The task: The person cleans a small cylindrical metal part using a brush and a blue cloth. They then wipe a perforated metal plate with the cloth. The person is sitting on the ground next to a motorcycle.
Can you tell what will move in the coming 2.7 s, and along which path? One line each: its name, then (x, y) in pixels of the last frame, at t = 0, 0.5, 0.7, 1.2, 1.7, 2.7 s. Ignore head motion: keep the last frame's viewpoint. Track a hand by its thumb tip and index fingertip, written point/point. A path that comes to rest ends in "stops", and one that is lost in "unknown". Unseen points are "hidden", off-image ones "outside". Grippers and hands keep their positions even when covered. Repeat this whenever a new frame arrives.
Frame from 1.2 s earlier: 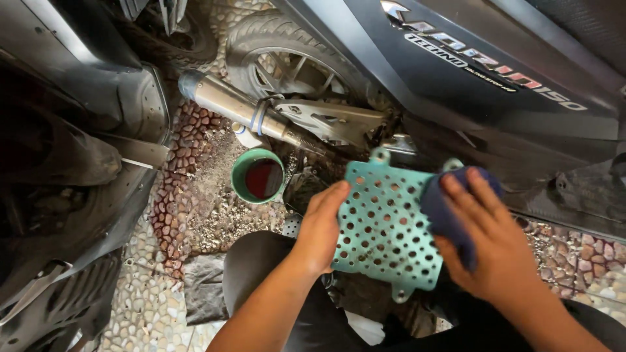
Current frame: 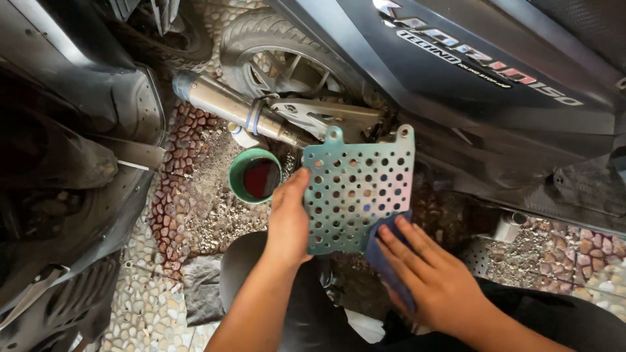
teal perforated metal plate: (357, 197) (376, 229) (389, 238) (368, 201) (348, 182) (377, 193)
dark blue cloth: (387, 254) (427, 216) (457, 210) (489, 200) (430, 224) (432, 250)
left hand: (301, 175)/(313, 170) (347, 196)/(361, 205) (365, 202)/(376, 214) (307, 170)/(332, 166) (286, 170)/(312, 160) (316, 191)/(340, 193)
right hand: (391, 280)/(386, 239) (423, 234)/(435, 189) (460, 206)/(471, 169) (506, 194)/(511, 196) (464, 218)/(421, 204) (435, 237)/(433, 245)

